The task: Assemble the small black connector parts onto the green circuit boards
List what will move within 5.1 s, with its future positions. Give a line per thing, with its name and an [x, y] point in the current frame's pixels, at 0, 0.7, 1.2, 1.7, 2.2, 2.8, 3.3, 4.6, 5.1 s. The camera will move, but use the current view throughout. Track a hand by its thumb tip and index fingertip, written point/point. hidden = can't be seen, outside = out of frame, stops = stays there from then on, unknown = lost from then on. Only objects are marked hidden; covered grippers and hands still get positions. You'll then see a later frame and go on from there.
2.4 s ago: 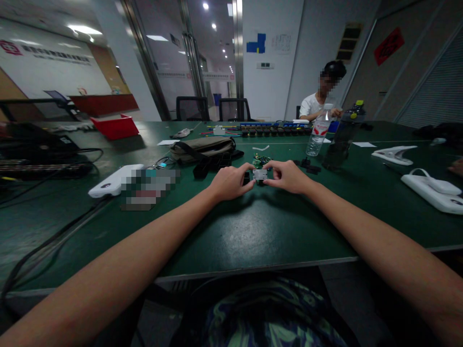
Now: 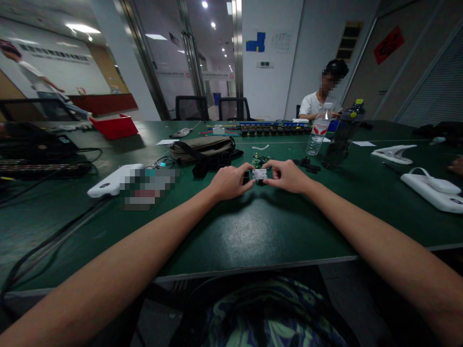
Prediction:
left hand: [253, 181]/[252, 171] [254, 181]/[253, 171] [253, 181]/[252, 171] [252, 181]/[253, 171] [253, 181]/[254, 172] [255, 178]/[252, 174] [251, 178]/[252, 174] [252, 177]/[248, 182] [250, 176]/[248, 182]

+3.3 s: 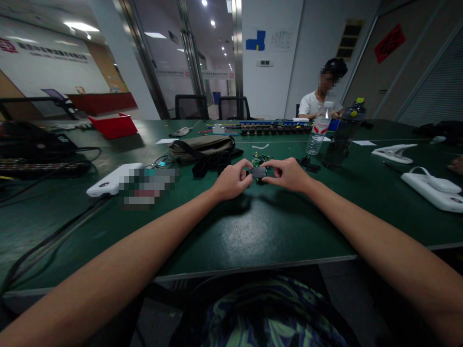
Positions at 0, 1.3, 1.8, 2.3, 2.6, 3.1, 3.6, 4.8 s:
left hand: [251, 177]/[252, 173] [252, 176]/[248, 181] stops
right hand: [263, 180]/[259, 170] [263, 179]/[260, 170] [263, 179]/[260, 169] [264, 179]/[260, 170] [264, 180]/[260, 170] [264, 180]/[260, 170] [263, 175]/[262, 170] [266, 170]/[267, 176]

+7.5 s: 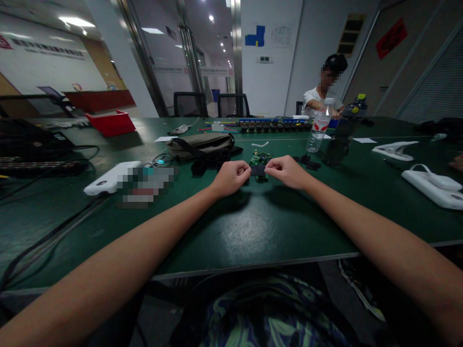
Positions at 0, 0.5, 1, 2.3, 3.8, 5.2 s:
left hand: [251, 172]/[248, 178] [254, 173]/[249, 179] [254, 173]/[249, 180] [255, 176]/[254, 164] stops
right hand: [265, 171]/[266, 176] [265, 170]/[266, 175] [265, 170]/[266, 175] [262, 177]/[261, 168] stops

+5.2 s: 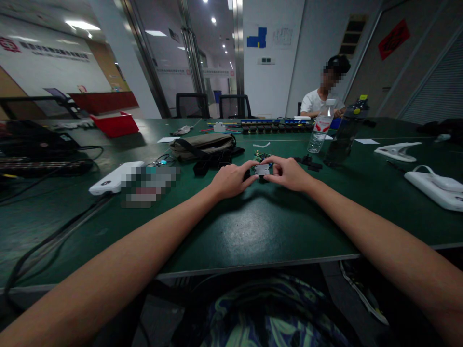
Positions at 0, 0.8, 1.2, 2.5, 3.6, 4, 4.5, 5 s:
small black rectangular module with glossy face: [262, 170] [260, 172] [244, 173] [249, 173] [254, 177] stops
left hand: [256, 177]/[256, 164] [256, 177]/[254, 173] [250, 178]/[248, 164] [248, 180]/[253, 169] [253, 186]/[250, 176] stops
right hand: [265, 178]/[261, 168] [265, 173]/[263, 174] [279, 166]/[281, 175] [261, 175]/[261, 171] [256, 184]/[257, 175] [257, 184]/[254, 175] [256, 184]/[256, 177] [257, 182]/[254, 172]

